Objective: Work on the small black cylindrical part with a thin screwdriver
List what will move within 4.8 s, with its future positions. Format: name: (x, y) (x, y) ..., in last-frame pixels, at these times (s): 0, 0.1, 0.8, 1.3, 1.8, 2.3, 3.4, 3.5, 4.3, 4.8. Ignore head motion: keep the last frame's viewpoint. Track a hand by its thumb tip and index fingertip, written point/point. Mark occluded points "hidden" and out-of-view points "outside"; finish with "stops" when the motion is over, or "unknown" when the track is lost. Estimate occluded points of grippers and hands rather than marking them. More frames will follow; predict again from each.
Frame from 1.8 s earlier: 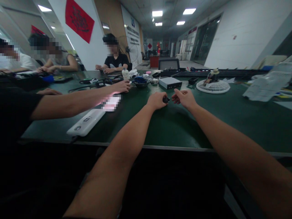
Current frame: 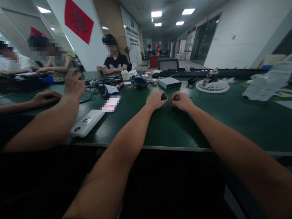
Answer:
left hand: (167, 100)/(164, 96) (167, 100)/(164, 96) (169, 104)/(169, 100) (169, 105)/(169, 101) (166, 102)/(166, 97) stops
right hand: (171, 102)/(172, 100) (171, 100)/(173, 98) (170, 101)/(174, 96) (170, 102)/(173, 98) (172, 89)/(171, 94) (173, 86)/(171, 97) (173, 87)/(172, 97) (172, 87)/(171, 97) (173, 87)/(171, 97) (171, 89)/(171, 98)

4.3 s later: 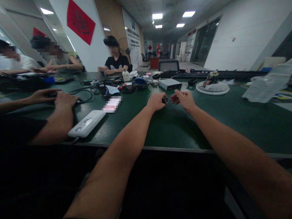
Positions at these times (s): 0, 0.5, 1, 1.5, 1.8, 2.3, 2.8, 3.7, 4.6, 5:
right hand: (173, 88)/(172, 98) (172, 90)/(171, 100) (171, 91)/(171, 100) (171, 90)/(171, 101) (175, 87)/(174, 97) (176, 102)/(174, 99) (175, 102)/(176, 100) (171, 102)/(176, 97) stops

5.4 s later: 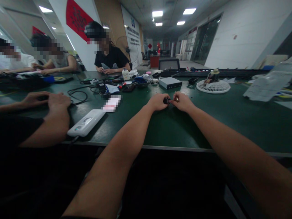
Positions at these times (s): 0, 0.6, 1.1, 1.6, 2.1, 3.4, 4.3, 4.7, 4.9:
left hand: (168, 104)/(170, 101) (169, 104)/(170, 100) (164, 102)/(164, 97) (166, 102)/(163, 97) (166, 103)/(165, 99) stops
right hand: (170, 102)/(174, 100) (169, 100)/(174, 101) (176, 85)/(172, 94) (171, 92)/(169, 98) (172, 92)/(170, 98) stops

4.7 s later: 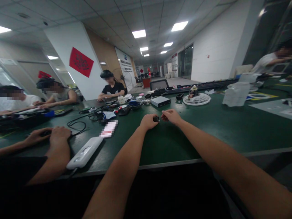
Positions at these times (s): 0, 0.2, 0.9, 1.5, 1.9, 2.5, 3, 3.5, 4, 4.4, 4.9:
thin screwdriver: (164, 116) (165, 116) (164, 116) (165, 115) (164, 116) (164, 117) (171, 109) (164, 115) stops
right hand: (162, 111)/(162, 117) (163, 111)/(162, 116) (162, 112)/(162, 117) (161, 113)/(161, 118) (161, 113)/(161, 118) (160, 113)/(161, 118) (168, 104)/(168, 110) (162, 121)/(163, 117) (161, 120)/(163, 116) (160, 118)/(163, 117) (161, 109)/(161, 117)

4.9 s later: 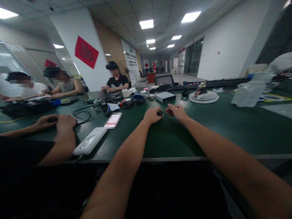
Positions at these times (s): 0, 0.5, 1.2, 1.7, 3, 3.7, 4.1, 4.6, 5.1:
right hand: (167, 103)/(167, 111) (167, 105)/(167, 112) (167, 106)/(166, 113) (167, 104)/(167, 112) (166, 116)/(169, 112) stops

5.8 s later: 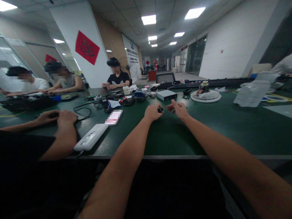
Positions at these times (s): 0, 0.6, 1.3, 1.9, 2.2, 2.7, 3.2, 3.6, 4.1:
right hand: (171, 99)/(168, 109) (169, 101)/(167, 110) (169, 101)/(167, 109) (169, 103)/(168, 108) stops

